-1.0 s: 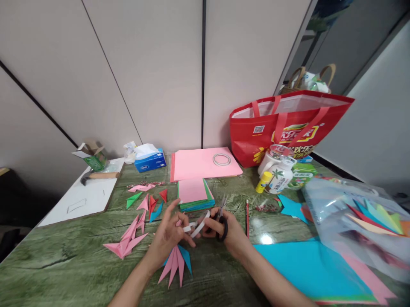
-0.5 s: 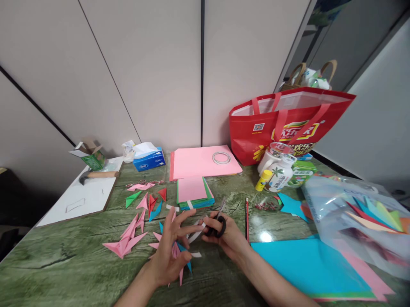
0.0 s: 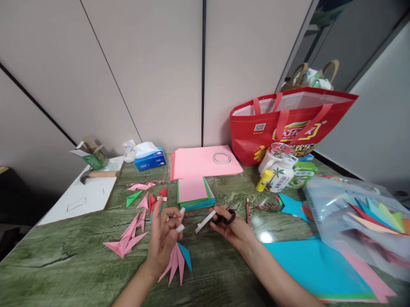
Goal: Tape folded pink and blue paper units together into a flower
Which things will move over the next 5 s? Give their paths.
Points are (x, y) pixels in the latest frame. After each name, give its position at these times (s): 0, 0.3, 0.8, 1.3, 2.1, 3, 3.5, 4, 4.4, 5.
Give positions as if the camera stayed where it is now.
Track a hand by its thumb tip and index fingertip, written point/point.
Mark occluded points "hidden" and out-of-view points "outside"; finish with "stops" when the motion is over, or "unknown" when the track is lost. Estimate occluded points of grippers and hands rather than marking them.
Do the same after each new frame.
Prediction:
black-handled scissors: (223, 218) (221, 220) (213, 231) (210, 241) (203, 260) (219, 239) (240, 191) (243, 195) stops
white tape roll: (205, 222) (203, 225) (185, 239) (185, 241) (187, 240) (217, 214) (222, 215) stops
small white tape piece: (180, 229) (177, 228) hidden hidden hidden hidden hidden hidden hidden (129, 198)
left hand: (172, 227)/(162, 198) (169, 228)/(161, 197) (149, 213)/(149, 193) (147, 212)/(149, 192) (154, 217)/(151, 194) (151, 208)/(157, 193) (152, 204)/(167, 193) (151, 204)/(168, 193) (133, 199)/(144, 191) (127, 203)/(115, 199)
right hand: (215, 208)/(219, 210) (212, 210)/(216, 214) (209, 227)/(202, 234) unknown

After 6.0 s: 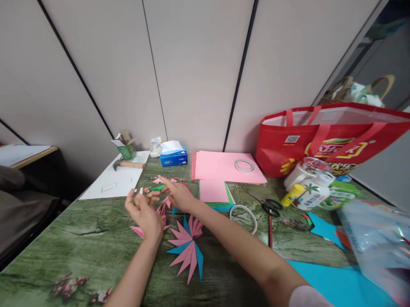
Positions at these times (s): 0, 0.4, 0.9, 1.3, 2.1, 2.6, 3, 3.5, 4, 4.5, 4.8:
folded blue paper unit: (175, 211) (178, 211) (203, 206) (217, 222) (221, 229) (214, 230) (214, 231) (209, 241) stops
small white tape piece: (141, 191) (145, 188) (174, 194) (184, 196) (189, 199) (198, 203) (198, 202) (198, 200) (201, 200) stops
left hand: (142, 193)/(135, 192) (145, 192)/(142, 190) (172, 199)/(175, 198) (184, 201)/(184, 196) (189, 204)/(183, 195) (200, 209)/(194, 200) (204, 210)/(187, 199) (199, 204)/(188, 195) (201, 203)/(191, 194) (203, 204)/(190, 193) (203, 205)/(191, 194)
right hand: (171, 197)/(159, 180) (185, 209)/(167, 191) (206, 206)/(213, 184) (223, 221)/(233, 201) (219, 232)/(233, 208) (214, 238)/(232, 211) (210, 242)/(229, 216) (206, 250)/(223, 215) (214, 238)/(217, 234) (209, 245)/(213, 239) (209, 245)/(211, 240)

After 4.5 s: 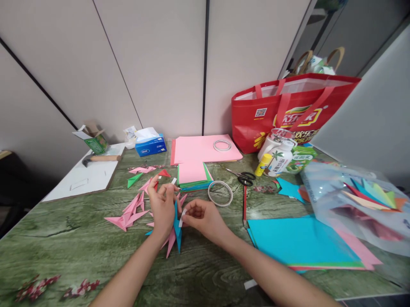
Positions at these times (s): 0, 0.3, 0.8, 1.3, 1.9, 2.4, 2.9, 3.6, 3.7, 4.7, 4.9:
folded blue paper unit: (176, 217) (176, 216) (177, 217) (177, 217) (182, 211) (182, 212) (182, 213) (185, 218) (185, 219) (186, 218) (184, 222)
small white tape piece: (174, 181) (174, 181) (174, 181) (170, 181) (166, 181) (173, 183) (180, 185) (182, 189) (182, 189) (180, 195) (175, 197)
left hand: (172, 184)/(160, 175) (173, 184)/(162, 176) (172, 184)/(161, 177) (170, 186)/(156, 178) (166, 185)/(155, 179) (177, 184)/(167, 178) (177, 187)/(159, 177) (180, 194)/(157, 183) (179, 194)/(157, 183) (175, 204)/(158, 194) (174, 206)/(164, 195)
right hand: (180, 220)/(185, 215) (180, 221)/(184, 216) (178, 226)/(185, 216) (180, 228)/(184, 215) (190, 213)/(186, 212) (193, 217)/(183, 214) (191, 209)/(185, 209) (187, 210)/(185, 208) (187, 210)/(186, 207) (185, 210)/(188, 201) (183, 213)/(185, 206)

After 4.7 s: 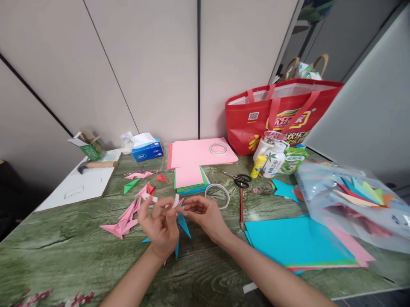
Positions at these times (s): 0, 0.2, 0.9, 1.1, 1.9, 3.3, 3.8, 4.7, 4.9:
folded blue paper unit: (183, 223) (181, 227) (177, 234) (175, 232) (176, 233) (178, 234) (180, 236) (183, 227) (175, 223)
small white tape piece: hidden hidden hidden hidden hidden (183, 228) (185, 227) (188, 220) (180, 216)
small white tape piece: (176, 200) (172, 202) (163, 202) (157, 198) (158, 201) (163, 205) (162, 208) (166, 201) (155, 194)
left hand: (172, 209)/(154, 199) (170, 211)/(160, 201) (160, 208)/(147, 193) (156, 203)/(145, 189) (156, 207)/(146, 192) (159, 212)/(148, 196) (159, 216)/(149, 199) (163, 206)/(151, 194) (158, 199)/(145, 191)
right hand: (182, 215)/(185, 205) (180, 218)/(182, 210) (181, 226)/(183, 221) (182, 228)/(184, 226) (181, 226)/(185, 222) (183, 225)/(184, 222) (184, 223)/(181, 217) (186, 213)/(184, 211) (180, 225)/(176, 214)

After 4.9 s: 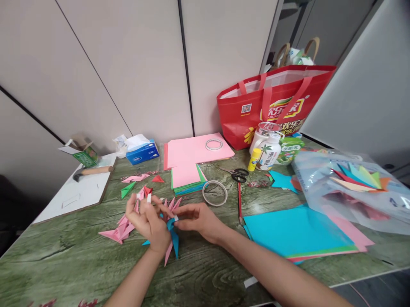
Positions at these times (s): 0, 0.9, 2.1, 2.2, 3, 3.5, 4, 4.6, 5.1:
folded blue paper unit: (172, 225) (186, 209) (189, 208) stops
folded pink paper unit: hidden (133, 213) (133, 205) (133, 205) (181, 210) (179, 207) (182, 213) stops
small white tape piece: (149, 199) (160, 188) (156, 214) (147, 209) (181, 194) (183, 196) (186, 195) (187, 196) (190, 197)
left hand: (151, 203)/(138, 196) (157, 191)/(163, 182) (173, 232)/(168, 222) (168, 224)/(165, 214) (177, 195)/(165, 185) (178, 197)/(163, 186) (183, 197)/(172, 182) (182, 196)/(168, 181) (185, 199)/(164, 182)
right hand: (176, 227)/(172, 216) (191, 201)/(186, 197) unknown

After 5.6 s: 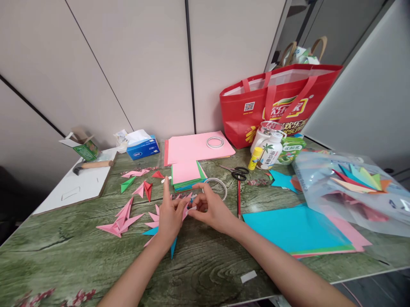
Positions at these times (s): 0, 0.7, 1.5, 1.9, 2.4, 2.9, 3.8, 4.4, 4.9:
folded pink paper unit: (186, 209) (190, 208) (195, 197) (189, 203) (188, 204) (191, 208) (190, 209) (192, 208) (200, 215)
small white tape piece: (192, 209) (193, 209) (199, 201) (194, 206) hidden hidden hidden hidden hidden
small white tape piece: hidden hidden (185, 190) (177, 189) (175, 190) (179, 192) (188, 197) (190, 194) (192, 198)
left hand: (188, 197)/(164, 179) (190, 200)/(170, 179) (181, 193)/(161, 175) (175, 193)/(168, 178) (173, 194)/(166, 179) (175, 197)/(169, 180) (184, 200)/(178, 183) (187, 195)/(175, 182) (193, 201)/(177, 182)
right hand: (190, 213)/(191, 191) (190, 216)/(190, 188) (197, 202)/(199, 182) (196, 204)/(192, 193) (192, 203)/(193, 200) (194, 205)/(196, 197) (195, 199)/(196, 197) (198, 195)/(194, 194) (196, 194)/(197, 200)

